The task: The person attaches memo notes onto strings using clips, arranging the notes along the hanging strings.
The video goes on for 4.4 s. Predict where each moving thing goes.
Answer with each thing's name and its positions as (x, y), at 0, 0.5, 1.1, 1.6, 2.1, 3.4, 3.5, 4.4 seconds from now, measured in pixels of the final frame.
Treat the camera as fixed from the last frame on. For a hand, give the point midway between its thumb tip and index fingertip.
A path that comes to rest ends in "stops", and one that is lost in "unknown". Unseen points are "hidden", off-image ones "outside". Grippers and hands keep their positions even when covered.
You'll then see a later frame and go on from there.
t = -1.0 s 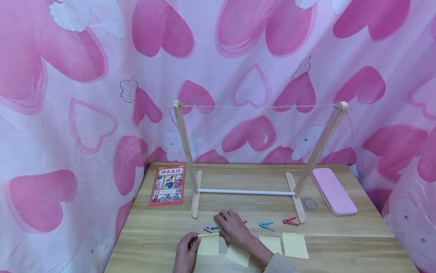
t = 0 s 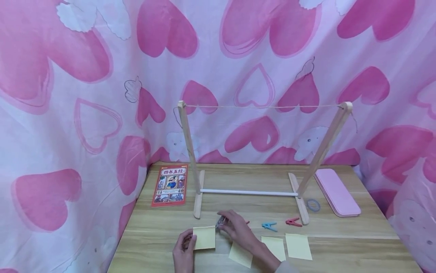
yellow memo note: (204, 237) (211, 210) (212, 146) (214, 123) stops
gray clothespin: (220, 222) (234, 175) (228, 108) (220, 96) (216, 101) (213, 108) stops
left hand: (195, 234) (199, 207) (200, 142) (202, 120) (201, 116) (207, 122) (207, 123) (224, 207)
right hand: (219, 223) (237, 175) (233, 101) (223, 88) (217, 94) (224, 102) (231, 115) (250, 215)

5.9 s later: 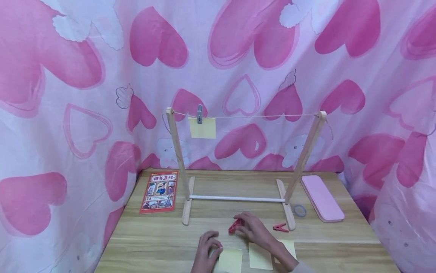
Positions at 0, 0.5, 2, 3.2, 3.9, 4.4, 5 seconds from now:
yellow memo note: (229, 261) (236, 234) (235, 133) (233, 130) (234, 134) (233, 132) (231, 124)
red clothespin: (235, 226) (249, 194) (242, 108) (232, 116) stops
left hand: (223, 250) (227, 228) (221, 124) (221, 121) (220, 126) (218, 128) (227, 177)
right hand: (235, 226) (252, 195) (246, 101) (234, 111) (243, 109) (270, 135) (270, 193)

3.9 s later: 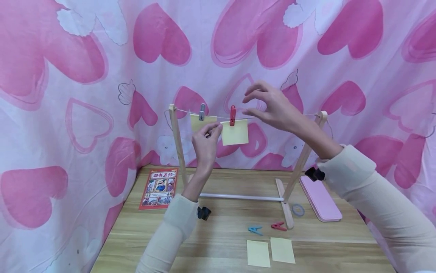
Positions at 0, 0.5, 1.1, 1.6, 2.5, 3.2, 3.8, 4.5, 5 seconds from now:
yellow memo note: (235, 132) (234, 131) (245, 120) stops
yellow memo note: (258, 253) (258, 253) (258, 253) (258, 253) (258, 252) (256, 240) (248, 234) (256, 175) (261, 141)
blue clothespin: (255, 231) (255, 231) (255, 231) (255, 231) (259, 231) (266, 214) (264, 217) (283, 151) (271, 114)
left hand: (222, 124) (219, 126) (228, 175) (252, 235) (252, 249) (247, 234) (239, 225) (247, 167) (251, 133)
right hand: (245, 108) (272, 134) (270, 192) (263, 220) (261, 231) (265, 214) (264, 215) (286, 150) (274, 108)

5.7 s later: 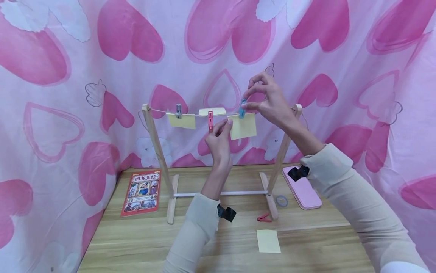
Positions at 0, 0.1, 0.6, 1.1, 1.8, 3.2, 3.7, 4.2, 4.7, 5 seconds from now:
yellow memo note: (268, 241) (268, 241) (268, 241) (268, 241) (268, 241) (269, 239) (265, 235) (257, 220) (251, 202) (255, 181)
red clothespin: (264, 218) (264, 218) (264, 218) (264, 218) (264, 218) (264, 218) (265, 216) (272, 211) (278, 192) (290, 168)
left hand: (231, 119) (231, 119) (231, 120) (234, 123) (229, 145) (261, 240) (257, 237) (249, 223) (242, 206) (245, 184)
right hand: (244, 102) (243, 103) (244, 107) (260, 129) (279, 191) (273, 216) (271, 220) (275, 210) (283, 192) (294, 165)

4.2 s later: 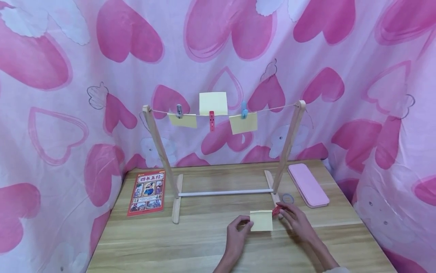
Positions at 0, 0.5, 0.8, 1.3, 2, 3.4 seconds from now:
yellow memo note: (261, 221) (254, 203) (258, 182) (274, 139) (275, 123) (276, 125)
red clothespin: (277, 211) (282, 192) (292, 170) (288, 119) (280, 99) (276, 107)
left hand: (254, 223) (247, 205) (249, 183) (264, 139) (266, 125) (267, 127)
right hand: (281, 209) (288, 191) (298, 165) (295, 111) (283, 90) (278, 102)

